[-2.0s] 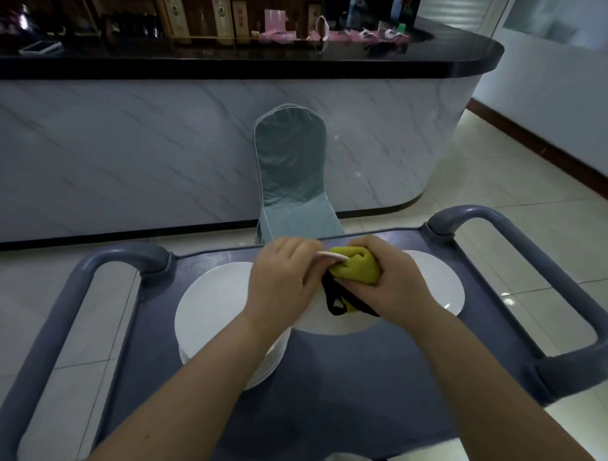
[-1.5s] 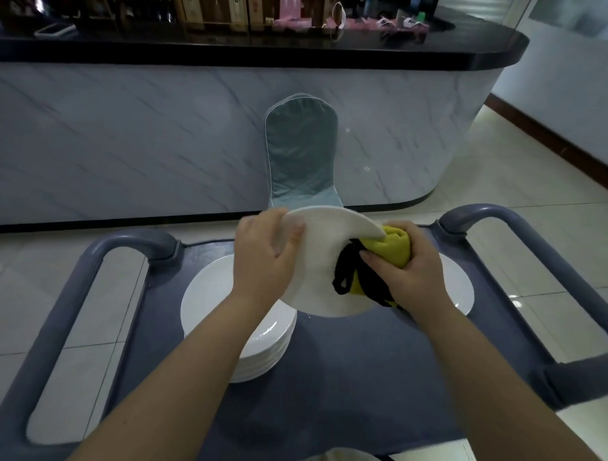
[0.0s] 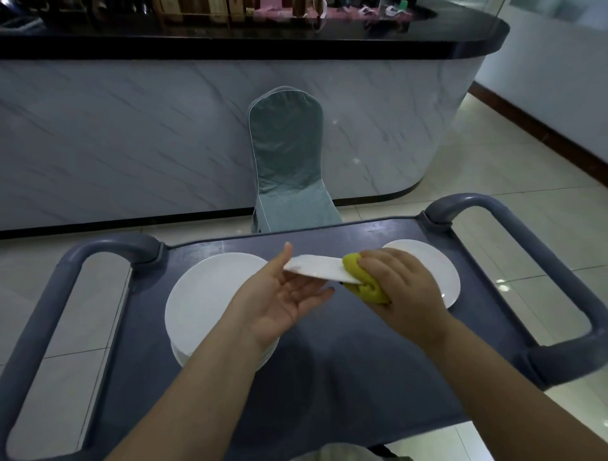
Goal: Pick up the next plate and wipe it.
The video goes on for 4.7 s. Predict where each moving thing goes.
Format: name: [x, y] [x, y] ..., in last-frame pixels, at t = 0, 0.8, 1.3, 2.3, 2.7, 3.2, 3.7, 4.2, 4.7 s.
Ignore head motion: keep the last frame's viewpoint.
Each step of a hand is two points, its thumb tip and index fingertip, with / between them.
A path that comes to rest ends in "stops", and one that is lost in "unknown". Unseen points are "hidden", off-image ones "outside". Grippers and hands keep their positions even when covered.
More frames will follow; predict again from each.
yellow cloth with black trim: [365, 278] [341, 263] [373, 229] [325, 264] [372, 219] [298, 276] [356, 267] [323, 304] [311, 243]
white round plate: [325, 269] [317, 256] [330, 260] [335, 268] [352, 286] [345, 280] [296, 257] [314, 252] [333, 243]
left hand: [294, 251]/[314, 269] [301, 285]/[302, 264] [308, 296]/[309, 271] [313, 299]/[312, 277] [325, 312]/[325, 287] [321, 306]/[314, 292] [284, 284]/[282, 266] [296, 280]/[298, 264] [311, 268]/[314, 250]
right hand: [352, 278]/[359, 254] [329, 270]/[341, 230] [367, 225]/[384, 196] [324, 273]/[328, 239] [364, 225]/[379, 193] [304, 289]/[289, 258] [347, 272]/[353, 241] [323, 316]/[317, 286] [313, 252]/[312, 215]

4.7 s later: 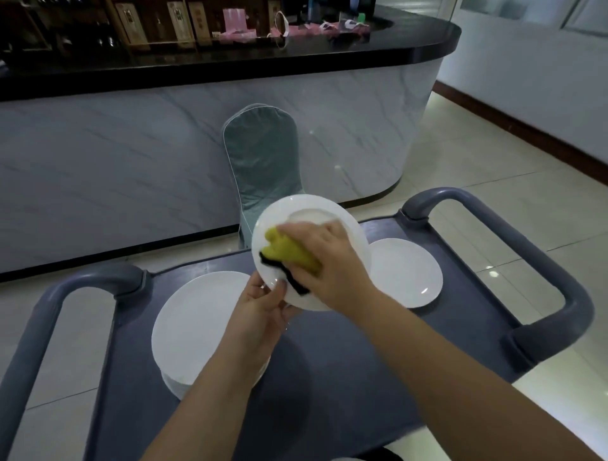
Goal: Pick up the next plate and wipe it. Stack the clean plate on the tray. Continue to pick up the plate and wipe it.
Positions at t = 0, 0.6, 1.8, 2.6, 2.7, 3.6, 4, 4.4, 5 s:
yellow cloth with black trim: [287, 254] [397, 250] [485, 290] [428, 277] [398, 270] [282, 319] [288, 315] [283, 313] [250, 288]
white round plate: [311, 251] [364, 263] [398, 245] [407, 267] stops
white round plate: [205, 326] [205, 326] [205, 326] [205, 326] [205, 326] [213, 323] [198, 346] [169, 341] [252, 334]
left hand: [290, 278]/[292, 260] [345, 285]/[347, 265] [388, 262]/[398, 260] [384, 286]/[382, 272] [358, 272]/[353, 261] [196, 374]/[213, 390] [196, 395]/[190, 393] [139, 346]/[141, 352] [280, 371]/[227, 357]
right hand: [290, 262]/[284, 226] [392, 256]/[398, 229] [481, 289]/[491, 267] [424, 280]/[427, 256] [396, 275]/[396, 250] [283, 323]/[267, 296] [289, 320]/[274, 295] [284, 317]/[269, 290] [245, 292]/[239, 262]

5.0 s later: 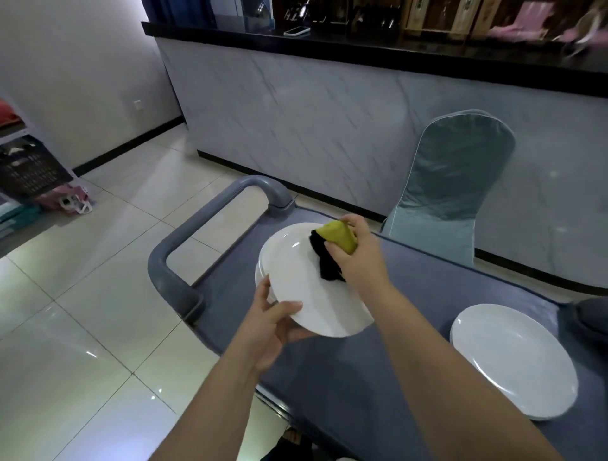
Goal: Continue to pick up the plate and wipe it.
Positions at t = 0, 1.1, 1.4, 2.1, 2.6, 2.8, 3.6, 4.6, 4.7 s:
yellow cloth with black trim: [333, 242] [382, 283] [450, 290] [401, 334] [439, 347] [480, 284] [465, 344] [446, 299] [441, 299]
white round plate: [318, 281] [448, 278] [458, 308] [509, 313] [528, 325] [567, 336] [537, 293] [443, 319] [439, 313]
left hand: [307, 306]/[287, 272] [381, 324]/[371, 289] [388, 345]/[380, 303] [388, 315]/[372, 283] [400, 325]/[390, 288] [421, 340]/[410, 298] [388, 291]/[387, 267] [428, 283]/[411, 279] [422, 283]/[408, 281]
right hand: [328, 243]/[337, 218] [380, 301]/[385, 264] [448, 303]/[460, 270] [405, 352]/[406, 314] [443, 365]/[439, 326] [477, 302]/[488, 266] [471, 358]/[471, 322] [451, 310]/[451, 262] [431, 317]/[441, 261]

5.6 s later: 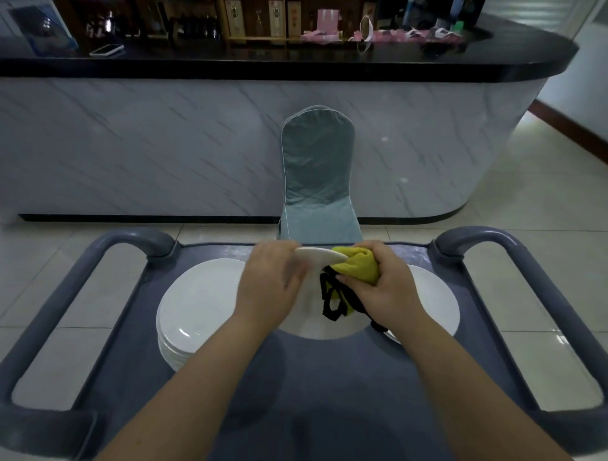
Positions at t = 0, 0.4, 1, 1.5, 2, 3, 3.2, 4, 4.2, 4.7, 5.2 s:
yellow cloth with black trim: [351, 274] [362, 241] [330, 243] [296, 263] [303, 282] [302, 258] [321, 291] [311, 277] [301, 247] [304, 264] [320, 285]
white round plate: [318, 293] [308, 250] [290, 266] [265, 290] [264, 300] [258, 276] [270, 287] [274, 298] [262, 275] [269, 292] [279, 298]
left hand: [303, 257]/[300, 254] [258, 211]/[264, 222] [271, 211]/[272, 221] [279, 238]/[275, 242] [257, 256]/[256, 250] [248, 219]/[250, 224] [230, 250]/[234, 257] [275, 249]/[272, 243] [274, 213]/[271, 217] [287, 235]/[281, 237] [254, 246]/[264, 249]
right hand: [334, 275]/[349, 253] [345, 241]/[363, 215] [312, 245]/[329, 221] [278, 265]/[291, 239] [290, 280]/[303, 260] [287, 258]/[306, 236] [310, 279]/[327, 270] [295, 273]/[311, 251] [285, 249]/[301, 225] [286, 263]/[302, 241] [307, 280]/[319, 259]

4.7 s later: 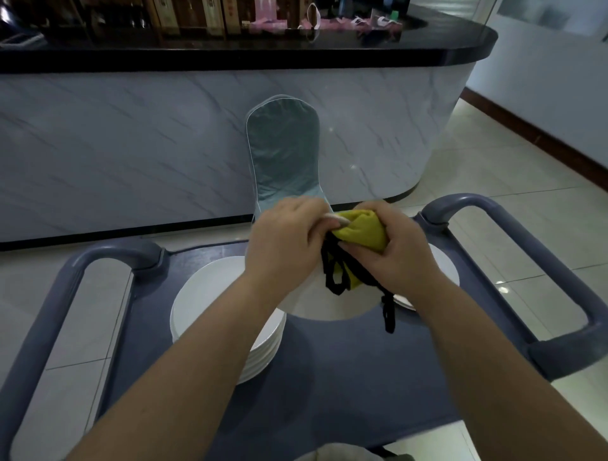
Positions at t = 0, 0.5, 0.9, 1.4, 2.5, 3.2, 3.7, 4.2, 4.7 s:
yellow cloth with black trim: [357, 239] [373, 258] [385, 238] [367, 216] [402, 261] [331, 237] [336, 256] [360, 285] [337, 242]
white round plate: [323, 274] [330, 278] [322, 247] [324, 255] [322, 242] [345, 247] [341, 237] [334, 253] [348, 277]
left hand: [335, 213]/[322, 216] [294, 230]/[302, 233] [270, 194]/[278, 201] [319, 187]/[319, 193] [299, 267]/[301, 250] [318, 278]/[320, 260] [315, 265]/[317, 251] [313, 281]/[313, 265] [331, 287]/[331, 271]
right hand: [338, 241]/[350, 217] [358, 255]/[369, 232] [366, 236]/[385, 214] [347, 220]/[363, 194] [387, 260]/[418, 227] [329, 245]/[338, 203] [336, 272]/[338, 234] [363, 299]/[360, 265] [342, 254]/[332, 216]

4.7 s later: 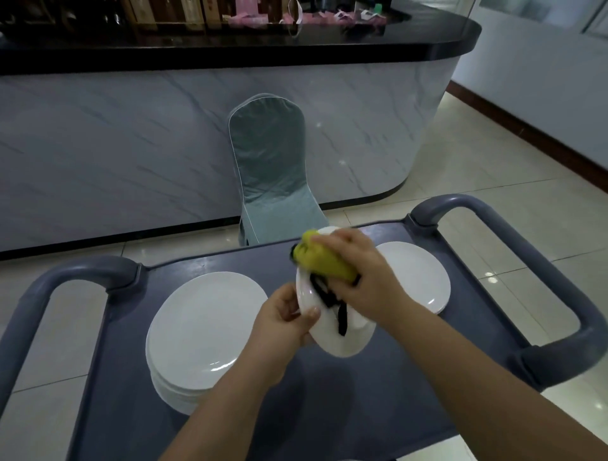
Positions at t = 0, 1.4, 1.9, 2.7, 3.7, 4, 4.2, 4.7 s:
yellow cloth with black trim: [321, 260] [387, 275] [382, 298] [393, 301] [435, 305] [465, 319] [420, 334] [484, 320]
white round plate: [334, 297] [322, 259] [335, 272] [387, 274] [389, 263] [397, 268] [403, 267] [416, 241]
left hand: [317, 309]/[317, 291] [297, 283]/[298, 264] [306, 296]/[307, 275] [358, 294]/[358, 278] [369, 286]/[369, 271] [374, 289]/[374, 273] [379, 287]/[380, 274] [387, 247]/[397, 250]
right hand: [328, 273]/[315, 233] [386, 284]/[382, 258] [385, 312]/[377, 274] [397, 317]/[393, 280] [434, 322]/[435, 283] [460, 334]/[467, 296] [418, 348]/[417, 320] [481, 331]/[486, 293]

